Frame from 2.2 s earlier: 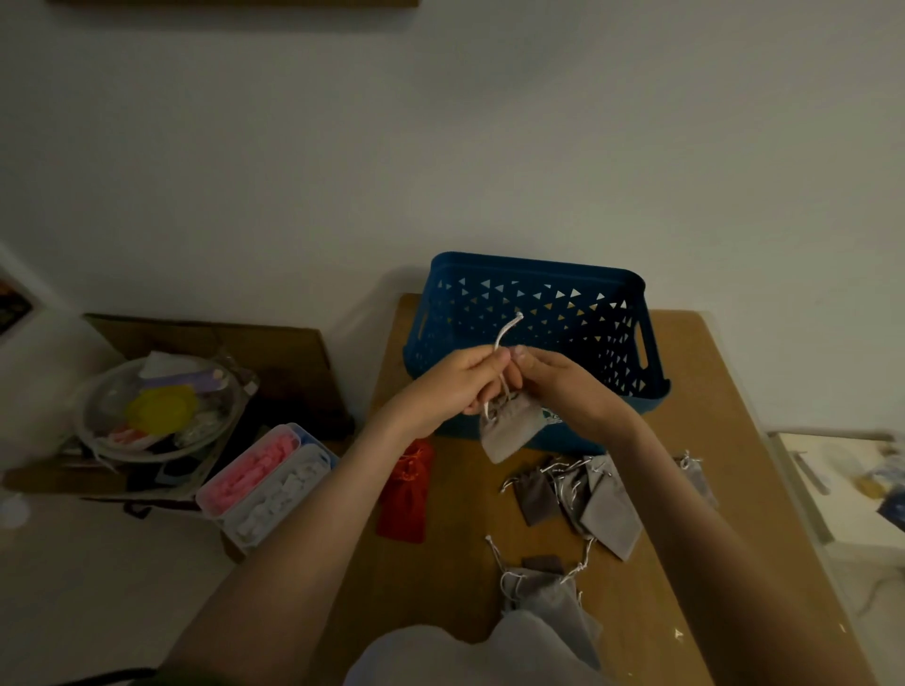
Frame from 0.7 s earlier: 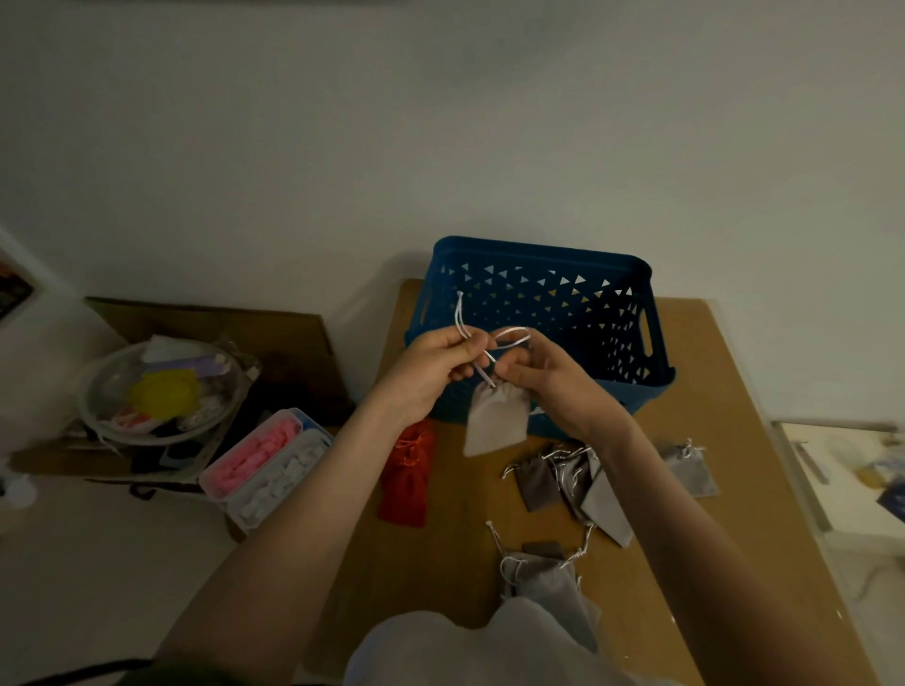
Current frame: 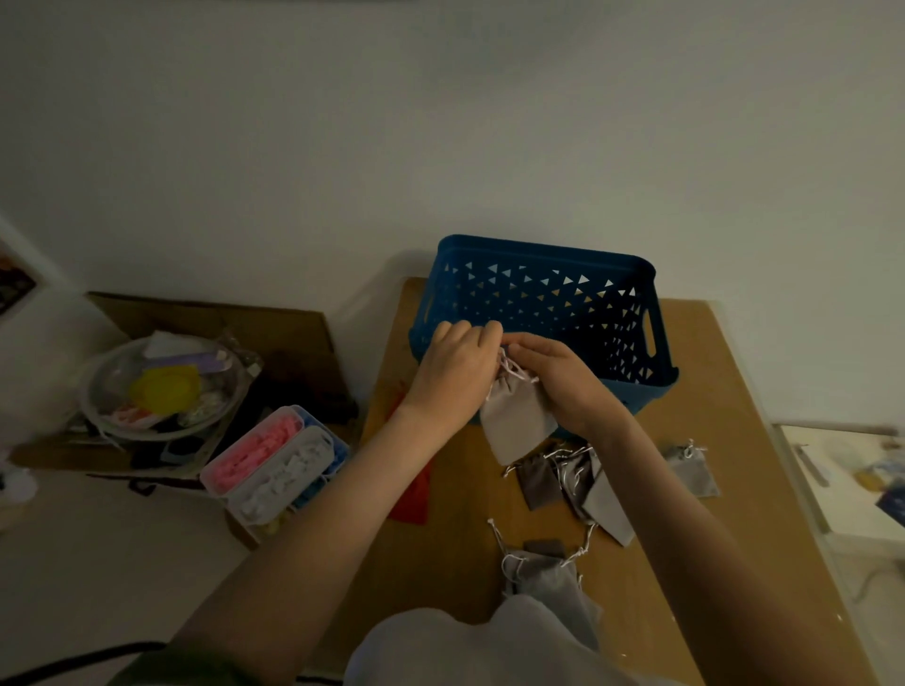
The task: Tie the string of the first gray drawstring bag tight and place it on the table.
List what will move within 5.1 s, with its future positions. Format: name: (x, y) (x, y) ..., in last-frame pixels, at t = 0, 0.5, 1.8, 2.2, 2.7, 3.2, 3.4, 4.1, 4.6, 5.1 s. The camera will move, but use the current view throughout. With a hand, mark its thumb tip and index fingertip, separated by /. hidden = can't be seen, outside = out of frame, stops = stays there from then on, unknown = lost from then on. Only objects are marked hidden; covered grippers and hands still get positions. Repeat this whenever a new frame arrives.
gray drawstring bag: (516, 419) (504, 395) (480, 420) (498, 428) (505, 424) (512, 412) (494, 406) (503, 420) (488, 419) (473, 427)
left hand: (487, 352)/(488, 354) (486, 337)/(485, 335) (499, 315)/(505, 325) (488, 336)/(489, 343) (500, 352)/(509, 371) (503, 348)/(516, 352) (490, 334)/(495, 350) (503, 372)/(505, 373) (499, 347)/(488, 353) (500, 357)/(504, 364)
right hand: (506, 350)/(486, 351) (517, 333)/(508, 346) (499, 370)/(498, 380) (492, 363)/(496, 367) (500, 344)/(506, 349) (500, 337)/(498, 356) (495, 360)/(495, 383) (510, 368)/(510, 395) (510, 362)/(497, 374) (502, 358)/(497, 344)

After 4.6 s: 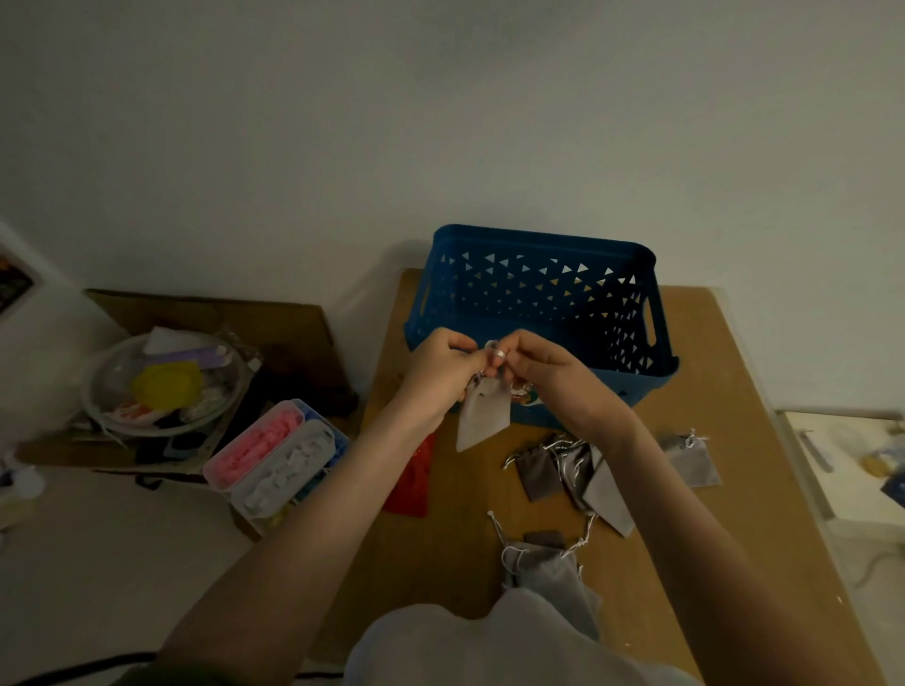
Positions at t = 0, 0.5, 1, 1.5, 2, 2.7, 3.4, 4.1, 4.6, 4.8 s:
gray drawstring bag: (484, 413) (468, 421) (492, 405) (476, 407) (507, 412) (498, 410) (495, 408) (490, 395) (478, 385) (480, 397)
left hand: (494, 340)/(483, 346) (494, 350)/(499, 357) (484, 340)/(491, 364) (495, 336)/(504, 336) (503, 338)/(519, 345) (493, 343)/(489, 333) (493, 357)/(506, 343) (484, 345)/(476, 349) (473, 333)/(467, 343) (473, 338)/(466, 348)
right hand: (505, 355)/(492, 367) (497, 351)/(492, 337) (505, 353)/(503, 353) (494, 352)/(492, 370) (502, 352)/(494, 363) (498, 350)/(497, 366) (499, 361)/(511, 375) (493, 350)/(510, 369) (485, 346)/(497, 359) (486, 349)/(504, 367)

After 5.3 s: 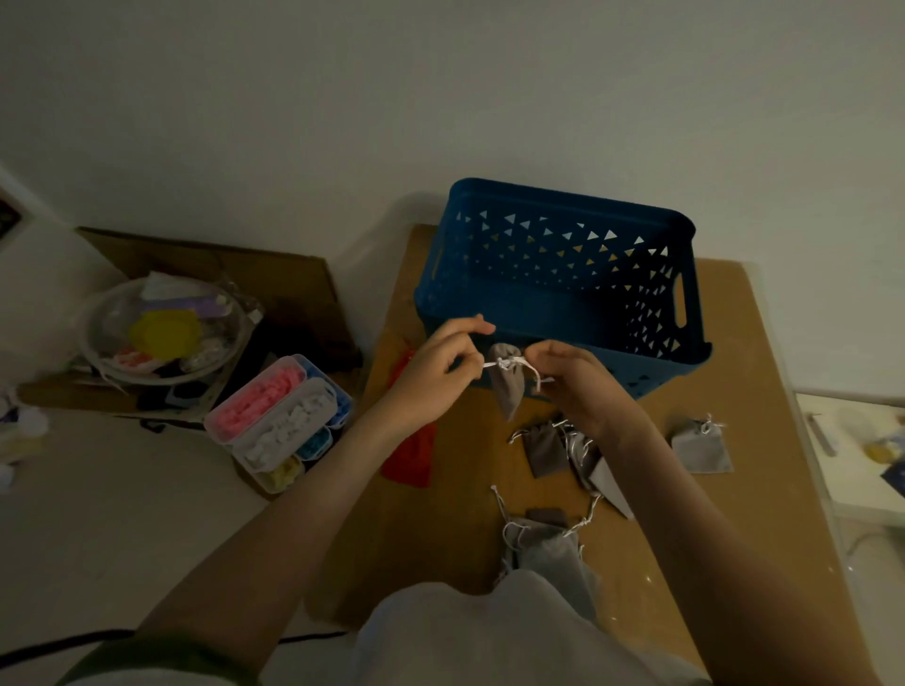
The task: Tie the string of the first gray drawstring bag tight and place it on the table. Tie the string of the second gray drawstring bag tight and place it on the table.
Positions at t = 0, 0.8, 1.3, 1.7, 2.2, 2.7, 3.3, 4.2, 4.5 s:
gray drawstring bag: (508, 379) (479, 414) (479, 430) stops
gray drawstring bag: (557, 563) (557, 563) (557, 563) (557, 563) (554, 576) (557, 484) (527, 397) (540, 441) (515, 426)
left hand: (483, 363)/(480, 382) (476, 386)/(476, 387) (501, 438)/(503, 437) (521, 509)/(527, 509) (522, 499)/(517, 511) (535, 422)/(549, 432) (481, 361)/(496, 369) (535, 368)/(543, 400) (522, 359)/(538, 389)
right hand: (526, 358)/(521, 363) (500, 418)/(505, 400) (526, 482)/(535, 471) (554, 548)/(557, 527) (562, 533)/(561, 515) (572, 447)/(577, 447) (587, 419)/(577, 432) (535, 373)/(536, 371) (555, 371)/(554, 373)

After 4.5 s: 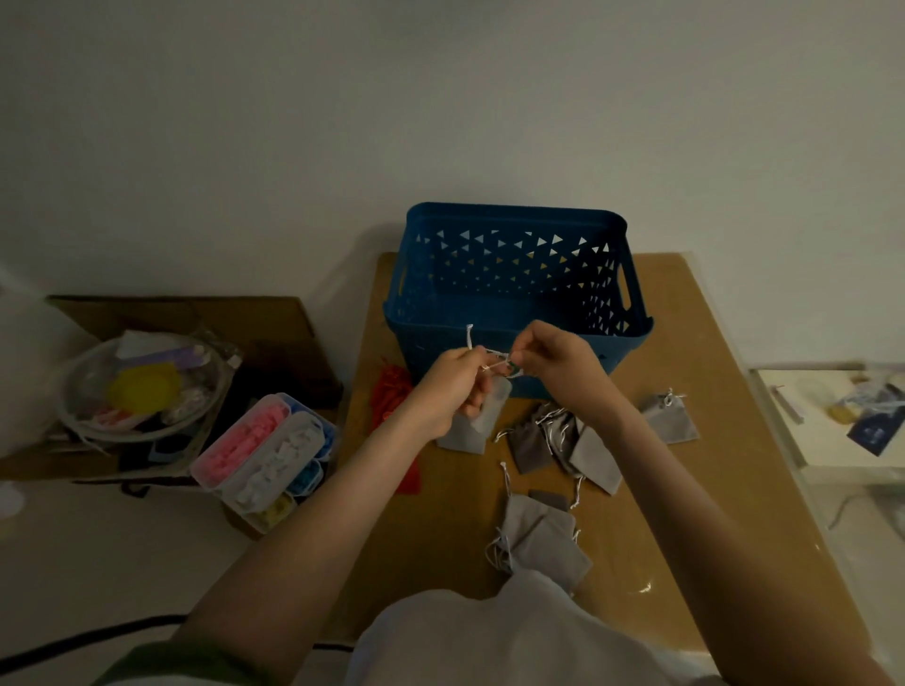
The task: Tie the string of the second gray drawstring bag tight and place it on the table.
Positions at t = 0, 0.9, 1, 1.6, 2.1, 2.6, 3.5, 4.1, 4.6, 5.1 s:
gray drawstring bag: (486, 409) (512, 426) (516, 428) (505, 425) (475, 424) (474, 427) (503, 417) (500, 421) (490, 366) (483, 397)
left hand: (485, 349)/(503, 374) (469, 324)/(494, 351) (472, 326)/(502, 357) (471, 333)/(495, 375) (467, 343)/(490, 372) (482, 351)/(495, 371) (484, 352)/(482, 350) (485, 342)/(474, 355) (425, 340)/(447, 351) (474, 332)/(472, 357)
right hand: (516, 356)/(515, 357) (501, 377)/(497, 382) (497, 376)/(492, 385) (500, 375)/(484, 382) (503, 345)/(498, 356) (500, 352)/(500, 353) (502, 357)/(495, 346) (498, 359)/(490, 372) (545, 348)/(535, 358) (503, 353)/(482, 354)

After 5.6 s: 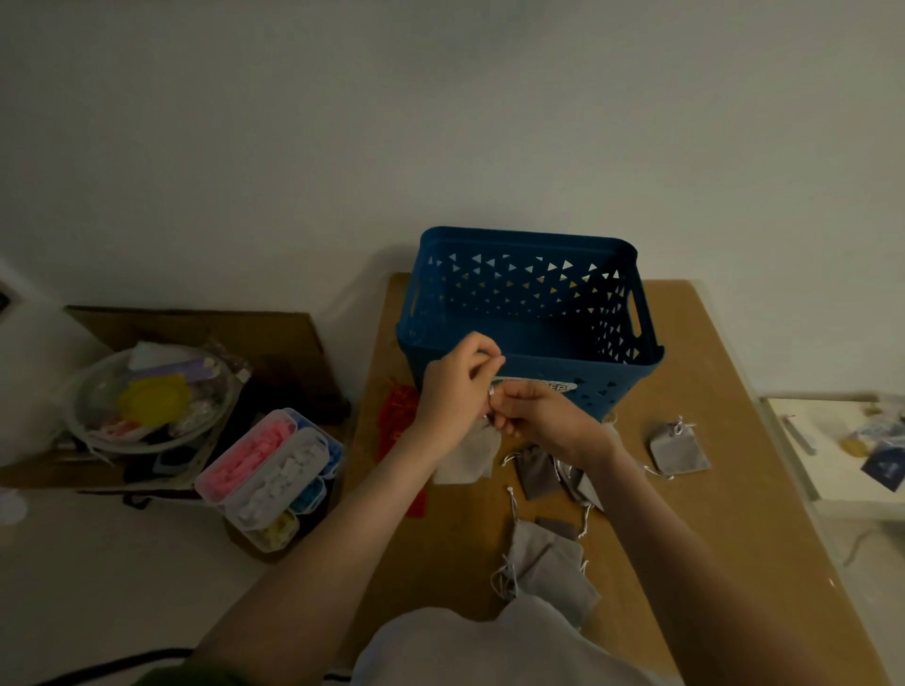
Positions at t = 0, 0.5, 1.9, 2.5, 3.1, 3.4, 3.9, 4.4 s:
gray drawstring bag: (472, 448) (507, 443) (470, 424) (498, 419) (479, 437) (482, 442) (481, 424) (487, 417)
left hand: (496, 356)/(496, 356) (487, 386)/(492, 394) (479, 366)/(483, 378) (475, 363)/(480, 378) (477, 362)/(489, 375) (485, 362)/(497, 386) (496, 361)/(503, 366) (489, 346)/(494, 365)
right hand: (489, 400)/(482, 416) (505, 390)/(495, 405) (487, 365)/(488, 374) (496, 372)/(482, 372) (520, 356)/(519, 385) (493, 357)/(492, 373) (496, 364)/(496, 355) (503, 351)/(500, 350)

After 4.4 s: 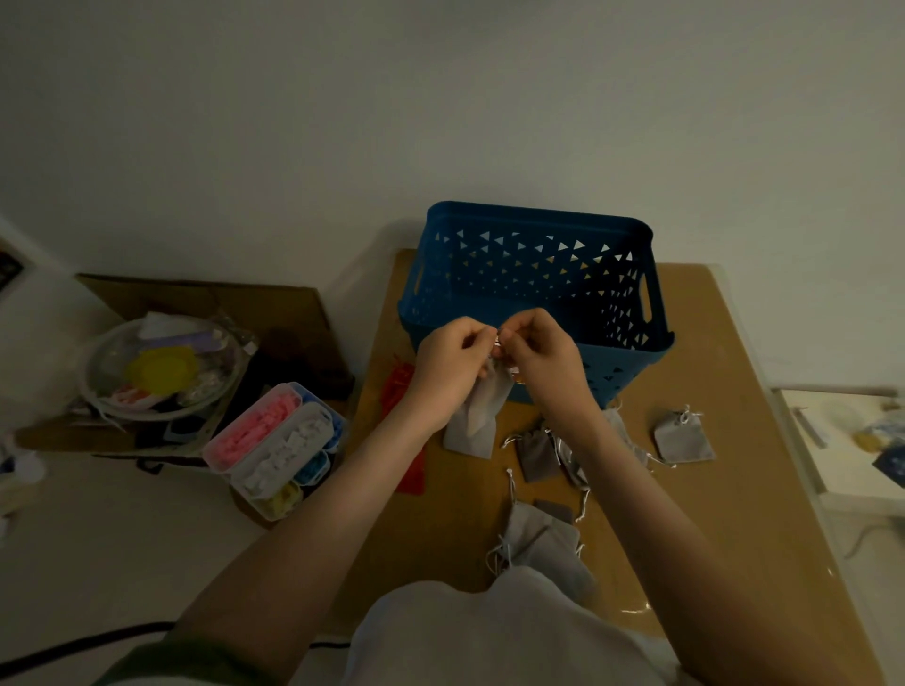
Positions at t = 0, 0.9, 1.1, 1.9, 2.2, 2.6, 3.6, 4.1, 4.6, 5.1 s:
gray drawstring bag: (486, 399) (491, 389) (487, 376) (499, 381) (503, 390) (513, 401) (456, 325) (478, 377) (474, 416) (464, 448)
left hand: (490, 327)/(495, 347) (483, 322)/(493, 337) (485, 307)/(491, 326) (484, 311)/(502, 313) (504, 314)/(508, 321) (502, 333)/(490, 330) (487, 350)/(498, 342) (480, 350)/(471, 348) (462, 385)/(463, 397) (463, 405)/(462, 413)
right hand: (505, 333)/(502, 332) (490, 335)/(484, 338) (490, 326)/(490, 337) (498, 319)/(487, 330) (506, 317)/(501, 336) (509, 319)/(507, 336) (498, 353)/(490, 360) (491, 363)/(486, 367) (508, 386)/(507, 389) (477, 417)/(479, 408)

